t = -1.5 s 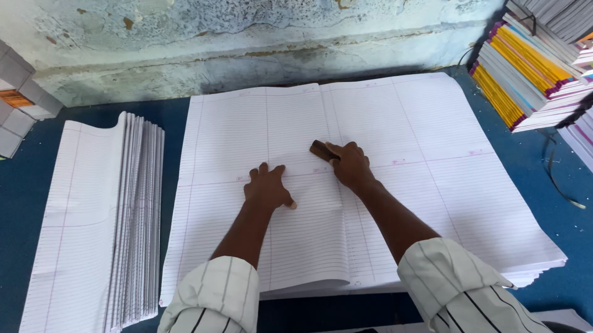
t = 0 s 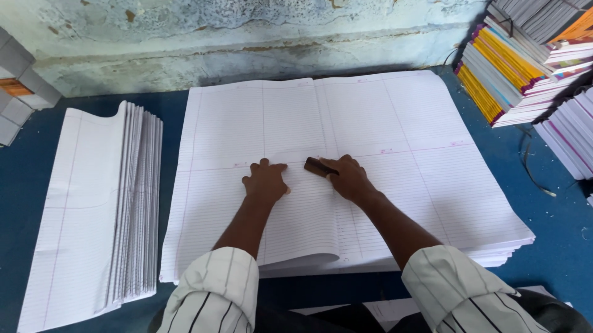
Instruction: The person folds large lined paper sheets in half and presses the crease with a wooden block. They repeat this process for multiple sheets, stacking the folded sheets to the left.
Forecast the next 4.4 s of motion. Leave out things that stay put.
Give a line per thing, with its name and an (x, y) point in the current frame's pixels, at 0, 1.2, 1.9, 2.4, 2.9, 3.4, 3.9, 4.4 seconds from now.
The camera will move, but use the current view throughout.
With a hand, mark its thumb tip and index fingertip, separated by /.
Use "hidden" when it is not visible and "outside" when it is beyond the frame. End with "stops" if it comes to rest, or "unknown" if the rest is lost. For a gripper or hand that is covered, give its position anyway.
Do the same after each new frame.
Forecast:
brown wooden block: (329, 171) (332, 198) (336, 218) (339, 233) (343, 245) (346, 252) (352, 220) (396, 179)
left hand: (288, 194)/(283, 168) (291, 212)/(286, 175) (292, 211)/(281, 185) stops
right hand: (330, 177)/(321, 160) (335, 204)/(321, 188) (341, 224)/(326, 213) (346, 237)/(329, 227) (350, 250)/(332, 240) (353, 257)/(334, 248) (350, 223)/(342, 205) (401, 182)/(401, 163)

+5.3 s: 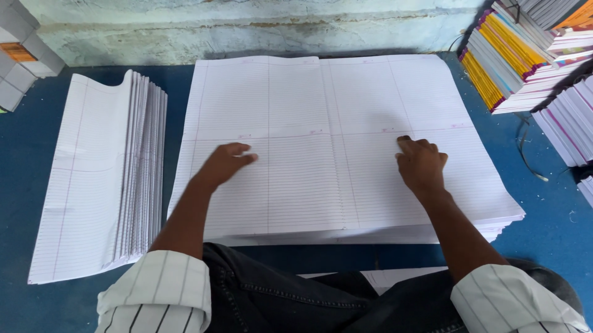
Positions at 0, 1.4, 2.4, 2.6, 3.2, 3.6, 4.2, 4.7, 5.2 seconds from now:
folded lined paper sheets: (263, 142) (264, 141) (307, 142) (321, 142) (326, 140) (312, 140) (307, 140) (300, 139) (296, 139)
left hand: (258, 157)/(248, 149) (204, 164)/(186, 158) (227, 167)/(223, 168) (247, 164)/(237, 157) (265, 165)/(254, 156) (263, 164)/(255, 156) (255, 164)/(256, 160) (265, 163)/(255, 155) (275, 164)/(254, 156)
right hand: (400, 157)/(402, 143) (326, 142)/(327, 153) (371, 140)/(370, 150) (385, 134)/(384, 139) (364, 135)/(374, 132) (333, 141)/(355, 127) (337, 148)/(351, 129) (315, 158)/(330, 130) (299, 165)/(314, 134)

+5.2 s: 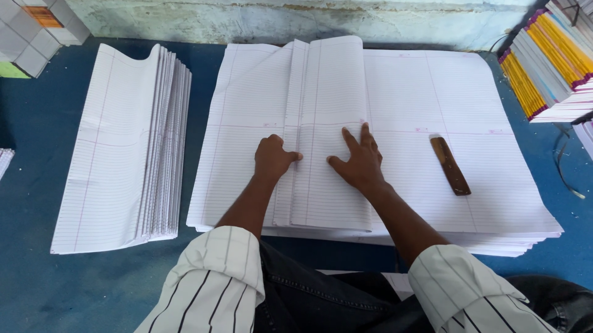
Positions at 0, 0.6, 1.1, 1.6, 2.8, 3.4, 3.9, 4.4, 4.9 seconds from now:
left hand: (302, 157)/(280, 147) (301, 160)/(281, 147) (292, 157)/(281, 143) (284, 157)/(281, 145) (286, 154)/(284, 147) (288, 149)/(284, 151) stops
right hand: (328, 160)/(346, 130) (349, 144)/(361, 124) (338, 145)/(352, 123) (330, 149)/(347, 125) (326, 153)/(343, 127) (321, 156)/(341, 130) stops

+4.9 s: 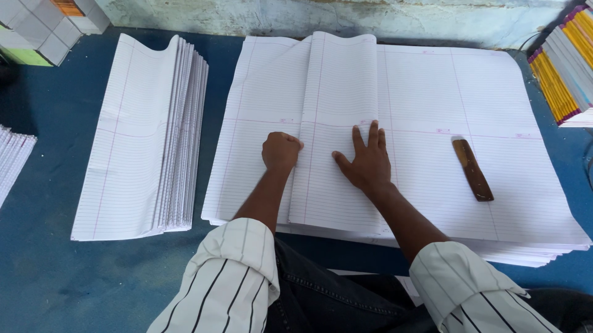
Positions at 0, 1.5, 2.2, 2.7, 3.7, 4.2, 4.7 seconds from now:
brown wooden block: (473, 169) (473, 169) (473, 169) (469, 165) (463, 157) (387, 119) (373, 138)
left hand: (301, 145)/(298, 148) (308, 146)/(307, 136) (325, 164)/(313, 123) (322, 164)/(330, 122) (322, 164)/(328, 122) (324, 164)/(333, 122) (324, 165)/(334, 121)
right hand: (334, 155)/(359, 128) (332, 157)/(354, 130) (349, 142)/(360, 127) (419, 134)/(427, 119) (451, 158)/(460, 154) (386, 125)/(378, 107) (368, 147)/(360, 128)

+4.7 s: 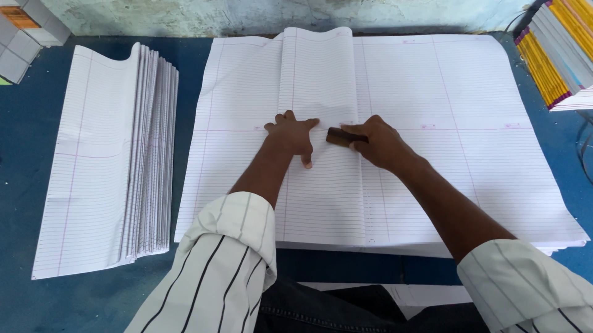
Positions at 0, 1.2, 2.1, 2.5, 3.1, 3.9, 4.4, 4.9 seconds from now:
brown wooden block: (353, 142) (363, 120) (360, 81) (358, 69) (356, 53) (354, 38) (359, 45) (359, 67)
right hand: (352, 147)/(342, 127) (360, 125)/(358, 108) (357, 91)/(358, 74) (356, 81)/(357, 64) (355, 66)/(357, 50) (353, 51)/(359, 35) (355, 57)/(358, 41) (354, 78)/(356, 62)

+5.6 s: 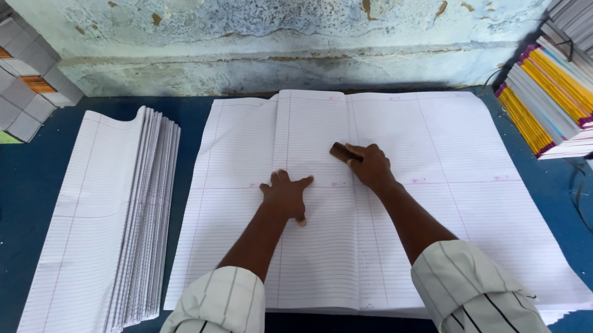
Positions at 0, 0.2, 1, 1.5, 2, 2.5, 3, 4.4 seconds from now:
brown wooden block: (352, 158) (353, 167) (355, 195) (358, 214) (362, 236) (361, 263) (363, 287) (501, 221)
left hand: (303, 228)/(310, 178) (304, 227)/(307, 178) (305, 226)/(299, 195) (304, 226)/(302, 191) (305, 226)/(302, 190) (305, 225)/(302, 189) (303, 221)/(295, 203) (300, 224)/(291, 207)
right hand: (349, 163)/(348, 147) (348, 172)/(346, 155) (352, 200)/(345, 184) (356, 221)/(348, 201) (360, 243)/(349, 222) (364, 271)/(349, 250) (368, 295)/(350, 276) (505, 220)/(498, 200)

